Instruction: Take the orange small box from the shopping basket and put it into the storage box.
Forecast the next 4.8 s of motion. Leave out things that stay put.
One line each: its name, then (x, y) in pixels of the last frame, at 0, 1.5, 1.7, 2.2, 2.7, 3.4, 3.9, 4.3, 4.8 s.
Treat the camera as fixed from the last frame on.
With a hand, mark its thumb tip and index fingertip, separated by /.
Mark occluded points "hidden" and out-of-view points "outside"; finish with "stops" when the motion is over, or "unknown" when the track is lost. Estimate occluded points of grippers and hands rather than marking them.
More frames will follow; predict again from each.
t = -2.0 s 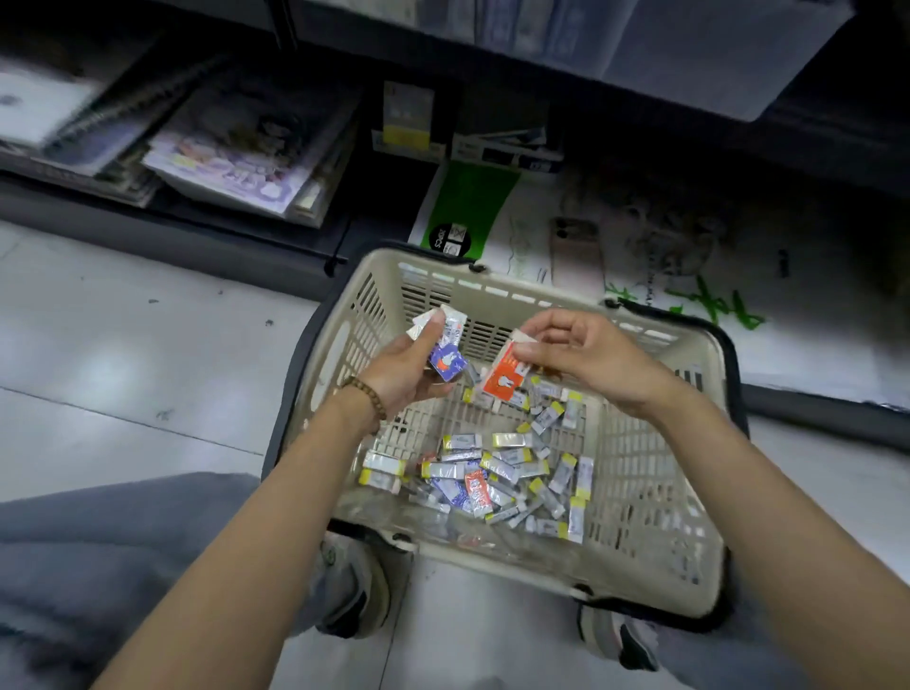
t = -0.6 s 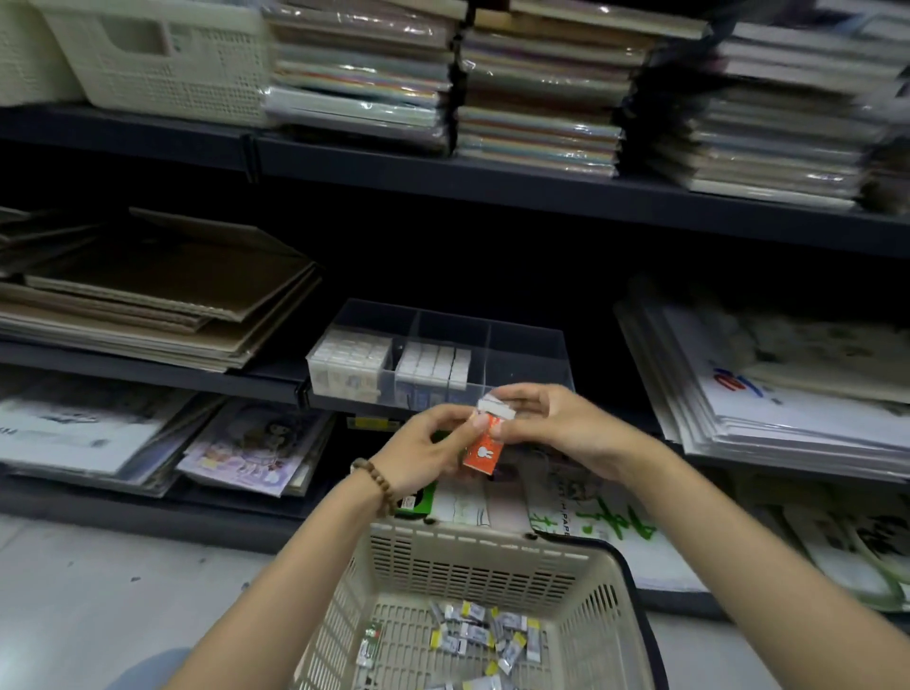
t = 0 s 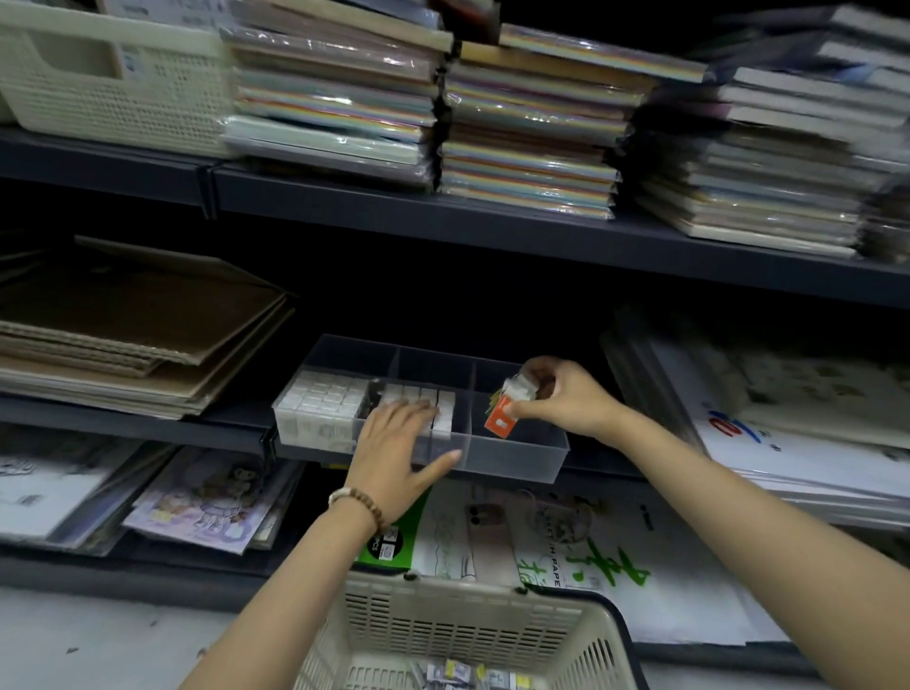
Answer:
orange small box: (505, 410) (479, 441) stops
bunch of blue and white small boxes: (519, 388) (483, 408) stops
left hand: (460, 447)/(439, 400) (462, 456)/(443, 404) (461, 456)/(442, 404) (461, 457)/(442, 405) (441, 432)/(447, 401) (441, 438)/(444, 408) (444, 432)/(445, 403) (446, 436)/(438, 401) outside
right hand: (504, 410)/(514, 383) (474, 432)/(480, 439) (476, 424)/(488, 435) (482, 417)/(493, 425) (484, 409)/(489, 419) (477, 411)/(479, 414) (479, 409)/(479, 421) (512, 401)/(511, 395) outside

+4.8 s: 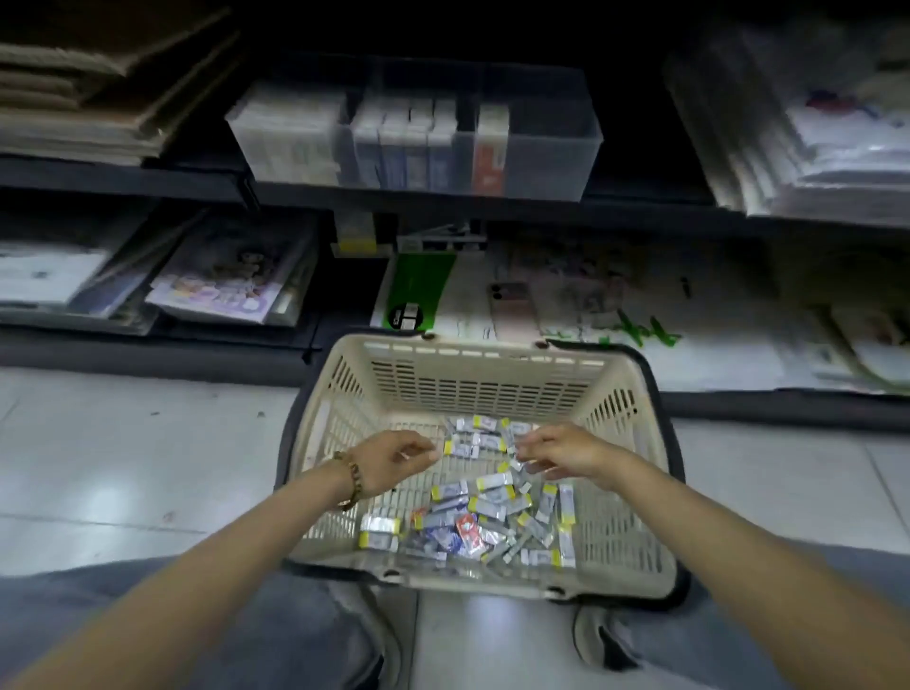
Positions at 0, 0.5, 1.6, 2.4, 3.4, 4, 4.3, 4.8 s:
orange small box: (468, 534) (468, 534) (468, 534) (465, 525) hidden (501, 529) (510, 540) (502, 535)
orange small box: hidden hidden (418, 527) (422, 531) (416, 470) (425, 473) (417, 486) (408, 484)
blue small box: hidden hidden (439, 480) (411, 511) (400, 455) (410, 445) (402, 452) (395, 448)
blue small box: hidden hidden hidden hidden (472, 522) (440, 455) (434, 469) (426, 468)
left hand: (437, 455)/(436, 451) (436, 534)/(427, 518) (430, 490)/(428, 477) (420, 517)/(406, 500) (420, 473)/(398, 471) (443, 453)/(426, 460) (434, 465)/(408, 470) (424, 467)/(424, 470)
right hand: (518, 450)/(515, 448) (485, 535)/(483, 508) (483, 470)/(489, 478) (459, 548)/(452, 503) (473, 526)/(476, 517) (449, 451)/(441, 439) (507, 530)/(516, 524) (508, 538)/(508, 536)

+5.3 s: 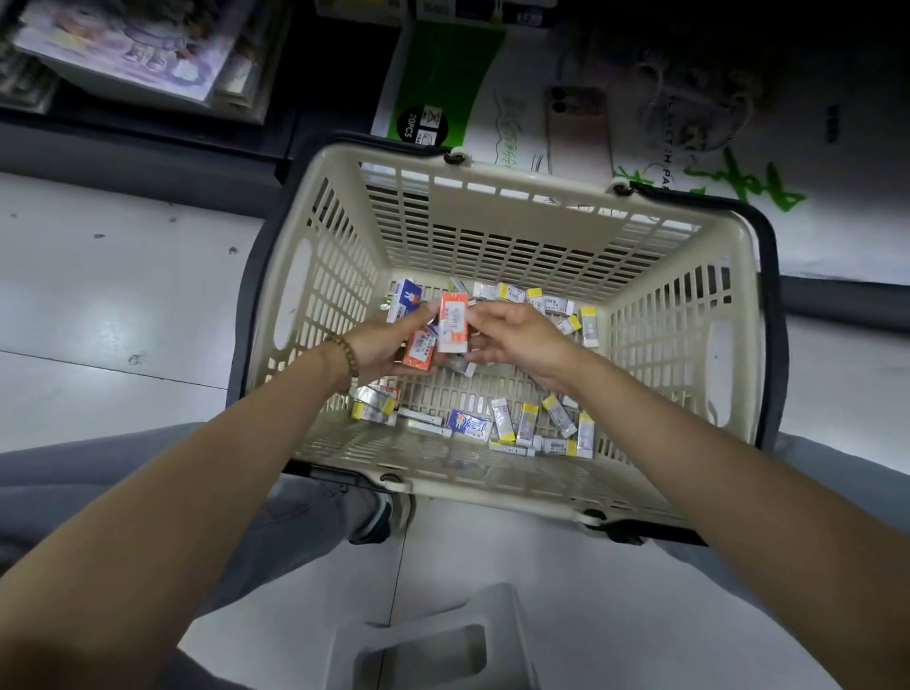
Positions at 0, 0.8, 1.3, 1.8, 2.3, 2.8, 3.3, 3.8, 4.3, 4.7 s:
orange small box: (452, 323) (416, 319) (414, 309) (462, 209) outside hidden hidden hidden hidden hidden
orange small box: (419, 349) (389, 344) (385, 339) (432, 247) outside outside outside outside outside outside
blue small box: (405, 300) (372, 303) (368, 297) (390, 204) outside outside outside outside outside outside
blue small box: (436, 333) (435, 329) (432, 320) (435, 255) (442, 98) outside outside outside outside outside
blue small box: (471, 425) (467, 423) (466, 426) (495, 187) outside hidden hidden hidden hidden hidden
left hand: (441, 304)/(437, 329) (415, 313)/(392, 314) (415, 304)/(405, 312) (463, 204)/(452, 205) outside unknown
right hand: (466, 315)/(454, 319) (466, 425)/(470, 410) (468, 420)/(470, 420) (503, 188)/(503, 191) outside unknown

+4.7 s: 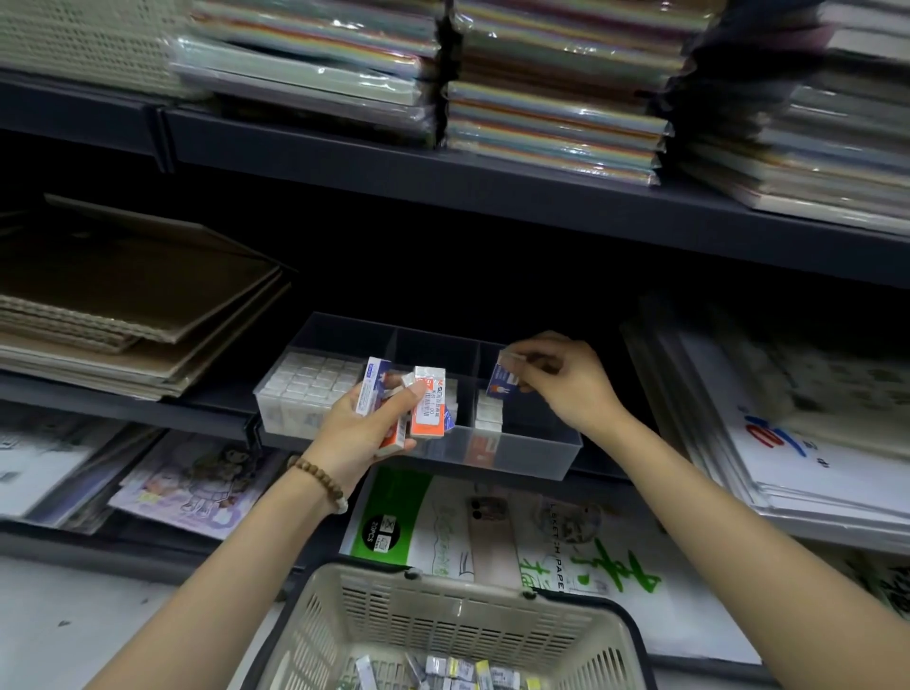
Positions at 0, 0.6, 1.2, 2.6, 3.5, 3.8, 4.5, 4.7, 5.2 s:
orange small box: (428, 403) (427, 401) (442, 395) (456, 396) (468, 378) (487, 372) (540, 376) (539, 381) (547, 404)
orange small box: (392, 431) (391, 432) hidden hidden (400, 395) (400, 395) (400, 395) (400, 395) hidden
blue small box: (373, 386) (374, 384) (429, 371) hidden (425, 376) (421, 359) (510, 380) (522, 372) (534, 396)
blue small box: (448, 414) (448, 414) hidden (446, 405) (463, 382) (470, 373) (523, 381) (528, 385) (539, 399)
blue small box: (503, 374) (516, 367) (525, 394) (490, 387) hidden hidden hidden hidden hidden
left hand: (419, 385)/(412, 382) (419, 384)/(413, 381) (444, 370)/(420, 364) (476, 407)/(470, 354) (425, 376)/(402, 367) (425, 341)/(418, 325) (522, 372)/(509, 347) (540, 383)/(526, 349) (488, 414)/(479, 358)
right hand: (507, 360)/(503, 349) (518, 347)/(514, 343) (529, 370)/(523, 368) (493, 372)/(507, 375) (461, 373)/(466, 364) (483, 359)/(475, 338) (538, 357)/(534, 340) (535, 362)/(532, 349) (539, 395)/(542, 370)

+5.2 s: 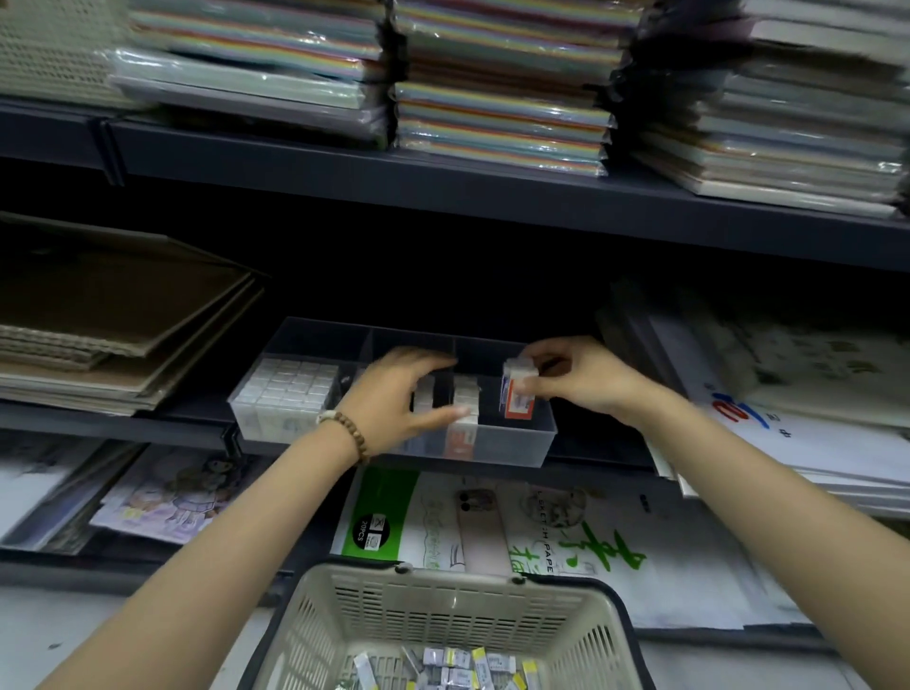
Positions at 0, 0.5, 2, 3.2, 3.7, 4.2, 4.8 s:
orange small box: (520, 394) (488, 401) hidden hidden hidden hidden hidden
orange small box: hidden hidden (491, 400) (483, 423) stops
blue small box: (508, 387) (488, 383) hidden hidden hidden hidden hidden
blue small box: (512, 390) (488, 390) hidden hidden hidden hidden hidden
beige shopping basket: (452, 642) (452, 642) (452, 642) outside outside outside outside
left hand: (463, 408)/(452, 353) (457, 432)/(454, 373) (461, 420)/(462, 382) outside outside outside outside
right hand: (513, 386)/(514, 361) (485, 397)/(501, 384) (490, 386)/(492, 377) outside/(389, 688) outside outside outside

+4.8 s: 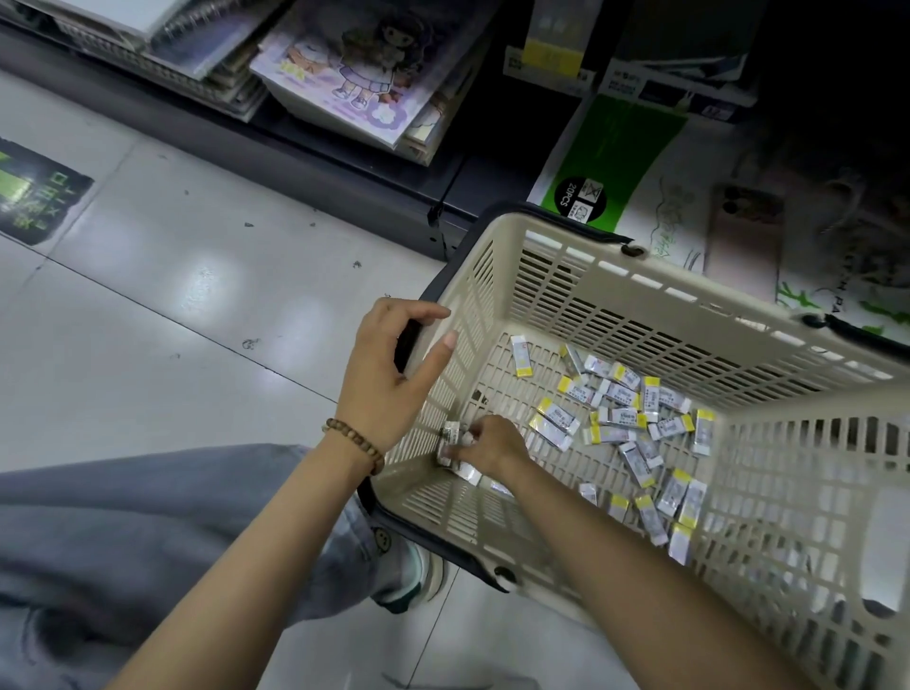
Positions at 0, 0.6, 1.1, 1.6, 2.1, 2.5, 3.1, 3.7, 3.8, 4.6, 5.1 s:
green and white small box: (451, 440) (563, 396) (810, 366) hidden hidden hidden outside outside outside hidden hidden
orange small box: (518, 447) (576, 454) (827, 410) hidden hidden hidden outside outside outside outside hidden
beige shopping basket: (647, 455) (646, 376) stops
left hand: (455, 328)/(449, 313) (556, 366)/(549, 343) (765, 328)/(761, 300) outside unknown
right hand: (440, 447)/(469, 436) (551, 404)/(557, 401) (804, 396)/(811, 354) unknown

